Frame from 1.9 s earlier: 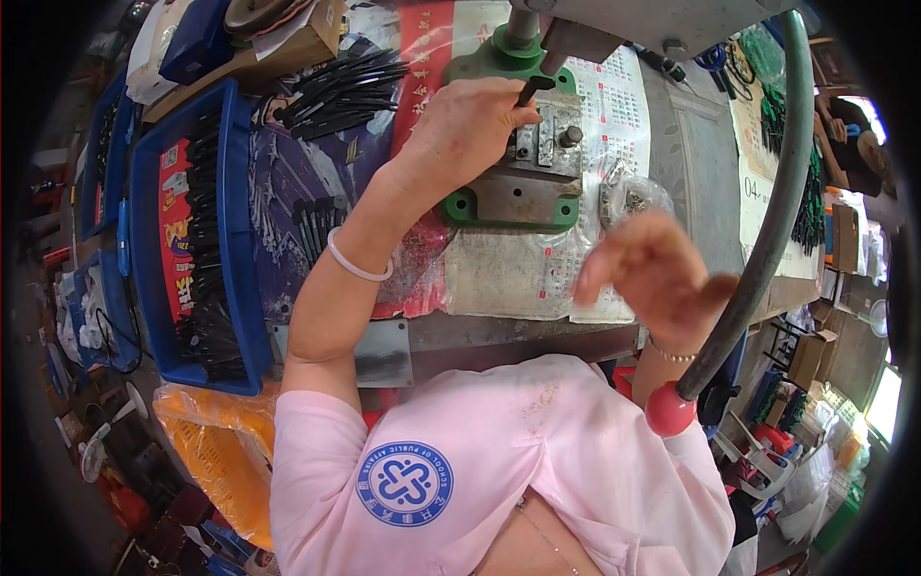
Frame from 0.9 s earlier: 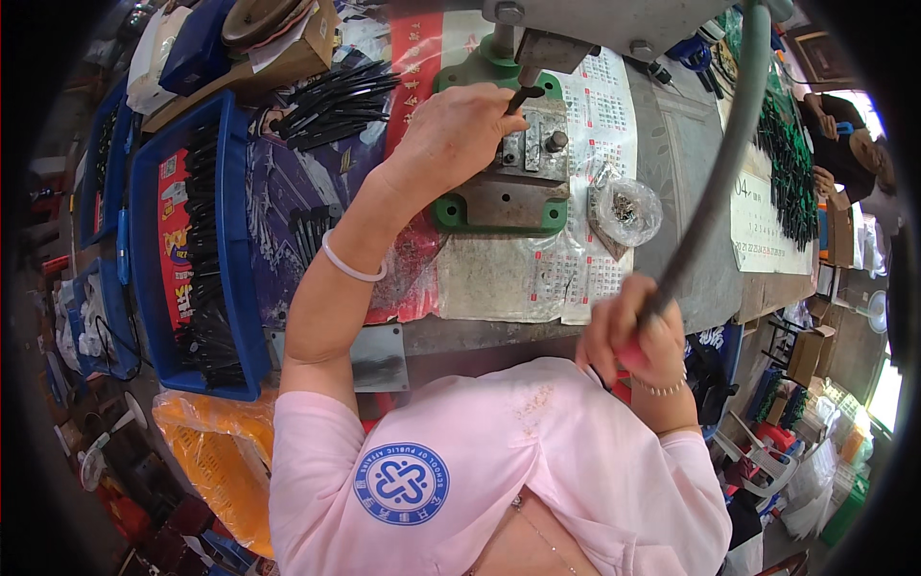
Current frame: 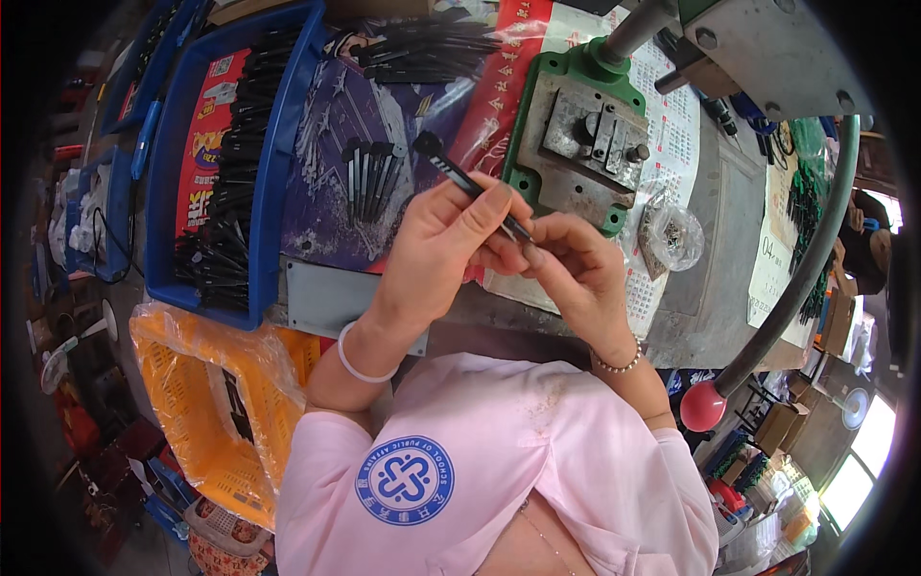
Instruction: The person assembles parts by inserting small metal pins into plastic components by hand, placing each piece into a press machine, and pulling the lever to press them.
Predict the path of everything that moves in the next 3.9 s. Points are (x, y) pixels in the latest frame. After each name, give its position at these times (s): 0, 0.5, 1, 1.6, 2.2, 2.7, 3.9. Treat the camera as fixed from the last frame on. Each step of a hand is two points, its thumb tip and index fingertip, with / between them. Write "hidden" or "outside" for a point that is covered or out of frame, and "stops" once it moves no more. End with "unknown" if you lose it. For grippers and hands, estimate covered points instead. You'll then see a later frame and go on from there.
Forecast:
black plastic stick with flat head: (473, 189) (473, 190) (490, 191) (481, 189) (342, 183) (321, 202) hidden
left hand: (492, 187)/(518, 210) (484, 185)/(509, 216) (513, 199)/(520, 235) (507, 204)/(507, 228) (367, 193)/(343, 187) (547, 302)/(542, 313) (422, 88)/(415, 77)
right hand: (528, 254)/(526, 234) (532, 256)/(528, 261) (555, 266)/(544, 275) (506, 297)/(498, 301) (495, 307)/(488, 309) (472, 396)/(454, 391) (559, 345)/(541, 338)

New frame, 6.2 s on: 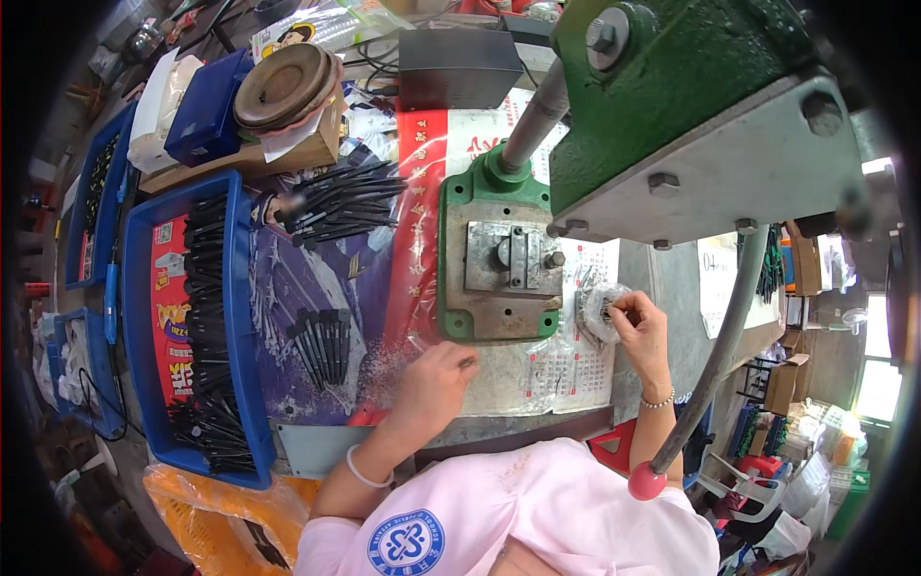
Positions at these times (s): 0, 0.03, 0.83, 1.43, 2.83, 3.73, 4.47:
black plastic stick with flat head: (465, 363) (465, 362) (486, 316) (476, 314) (485, 214) (491, 211) (511, 219)
left hand: (475, 372)/(475, 358) (477, 371)/(477, 358) (482, 312)/(503, 307) (497, 325)/(506, 313) (499, 228)/(500, 232) (510, 234)/(508, 222) (515, 236)/(507, 230)
right hand: (616, 308)/(619, 309) (617, 308)/(620, 308) (542, 338)/(549, 324) (539, 340)/(548, 327) (524, 372)/(521, 361) (516, 385)/(512, 374) (520, 371)/(515, 359)

